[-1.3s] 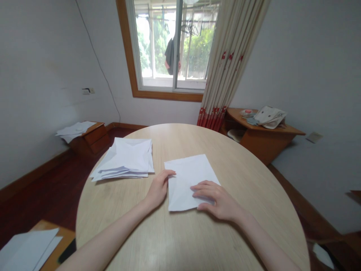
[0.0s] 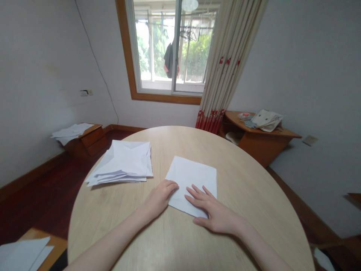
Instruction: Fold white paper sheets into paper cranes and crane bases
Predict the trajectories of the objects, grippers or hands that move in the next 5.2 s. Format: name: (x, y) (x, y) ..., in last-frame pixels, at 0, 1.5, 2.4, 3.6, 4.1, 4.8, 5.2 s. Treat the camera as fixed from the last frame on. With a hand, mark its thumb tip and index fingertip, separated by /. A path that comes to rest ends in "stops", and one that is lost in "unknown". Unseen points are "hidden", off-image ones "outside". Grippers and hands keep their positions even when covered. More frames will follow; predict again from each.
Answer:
white square paper sheet: (192, 183) (191, 179) (189, 181) (189, 190) (189, 190) (186, 189) (180, 186)
left hand: (172, 190)/(179, 189) (178, 193)/(177, 193) (186, 203)/(183, 207) (188, 216)/(196, 206) (188, 215)/(195, 204) (189, 213)/(195, 204) (184, 206)/(190, 199)
right hand: (194, 223)/(183, 196) (207, 181)/(216, 192) (199, 189)/(197, 177) (199, 191)/(197, 193) (199, 190)/(197, 193) (196, 189)/(191, 182) (200, 186)/(197, 179)

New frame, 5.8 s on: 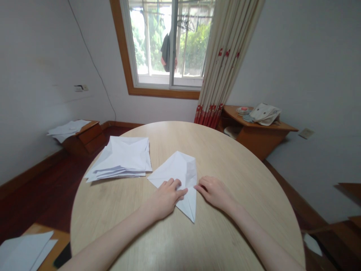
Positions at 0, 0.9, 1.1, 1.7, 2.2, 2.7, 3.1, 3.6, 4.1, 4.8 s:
right hand: (195, 184)/(200, 191) (195, 190)/(199, 195) (196, 193)/(199, 199) (195, 208)/(203, 217) (197, 218)/(205, 225) (194, 217)/(206, 222) (199, 183)/(204, 193) (197, 189)/(202, 198) (198, 209)/(208, 215) (194, 207)/(205, 214)

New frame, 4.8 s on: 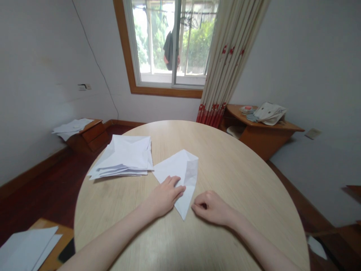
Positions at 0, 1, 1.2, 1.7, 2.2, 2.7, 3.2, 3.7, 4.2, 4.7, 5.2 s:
white square paper sheet: (180, 175) (182, 171) (183, 173) (184, 176) (181, 178) (177, 189) (170, 212) (169, 226) (177, 228) (179, 228) (183, 228)
left hand: (182, 193)/(186, 190) (184, 200)/(190, 187) (188, 208)/(191, 190) (192, 228)/(197, 196) (192, 204)/(194, 204) (183, 193)/(187, 187) (179, 208)/(191, 212) (186, 222)/(194, 212) (191, 227)/(198, 207) (193, 227)/(197, 206) (192, 220)/(196, 205)
right hand: (196, 206)/(206, 214) (203, 186)/(190, 183) (202, 189)/(194, 191) (206, 190)/(200, 192) (203, 189)/(205, 194) (200, 185)/(204, 193) (194, 199)/(196, 201) (193, 200)/(196, 199) (198, 193)/(199, 195) (199, 193)/(199, 195) (201, 188)/(204, 190)

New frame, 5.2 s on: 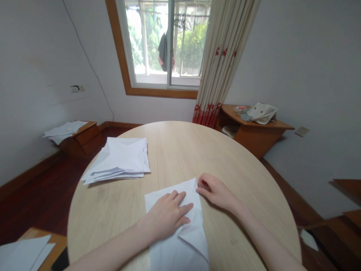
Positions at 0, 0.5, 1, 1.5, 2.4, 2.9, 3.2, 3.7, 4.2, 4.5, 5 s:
left hand: (190, 220)/(193, 205) (190, 220)/(193, 206) (189, 221)/(193, 205) (188, 220)/(193, 205) (188, 218)/(194, 205) (190, 216)/(192, 207) (194, 210)/(193, 207) (192, 210)/(187, 182) stops
right hand: (198, 188)/(201, 190) (204, 208)/(215, 210) (204, 208)/(211, 213) (199, 191)/(205, 199) (197, 179)/(199, 187) (195, 175)/(197, 181) (193, 177)/(196, 180) (192, 178)/(196, 175) (192, 177)/(196, 178) (193, 175)/(194, 178) (193, 174)/(194, 177)

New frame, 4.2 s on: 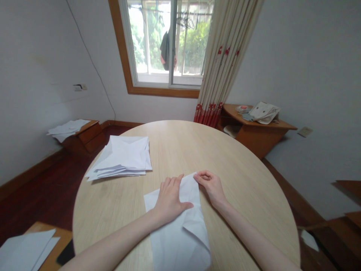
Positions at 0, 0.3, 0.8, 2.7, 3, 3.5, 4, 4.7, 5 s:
white square paper sheet: (179, 225) (179, 226) (180, 227) (176, 234) (176, 235) (176, 232) (178, 226) (180, 225) (181, 224)
left hand: (191, 206)/(184, 176) (190, 206)/(184, 177) (191, 206)/(185, 179) (195, 203)/(188, 203) (194, 204)/(188, 202) (191, 196)/(185, 197) (183, 186)/(180, 187) (178, 179)/(174, 189) (175, 188)/(181, 181)
right hand: (193, 175)/(197, 177) (194, 173)/(195, 176) (194, 172)/(195, 176) (190, 179)/(191, 186) (189, 180)/(194, 187) (192, 178)/(196, 189) (186, 195)/(196, 200) (187, 186)/(188, 187) (189, 184)/(186, 183)

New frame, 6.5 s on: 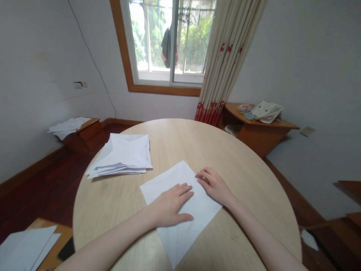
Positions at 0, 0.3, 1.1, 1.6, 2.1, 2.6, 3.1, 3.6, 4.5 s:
white square paper sheet: (182, 205) (178, 199) (175, 194) (173, 190) (173, 190) (171, 189) (173, 205) (172, 216) (179, 223)
left hand: (194, 221)/(196, 195) (191, 211)/(193, 187) (196, 219)/(187, 203) (180, 238)/(186, 218) (180, 206)/(186, 202) (178, 199)/(189, 189) (188, 212)/(193, 204) (191, 223)/(194, 205) (195, 228)/(194, 206)
right hand: (200, 179)/(197, 180) (202, 186)/(198, 191) (203, 203)/(190, 189) (201, 197)/(199, 199) (202, 193)/(202, 198) (194, 189)/(197, 194) (195, 194)/(197, 195) (194, 198)/(197, 199) (197, 198)/(198, 199)

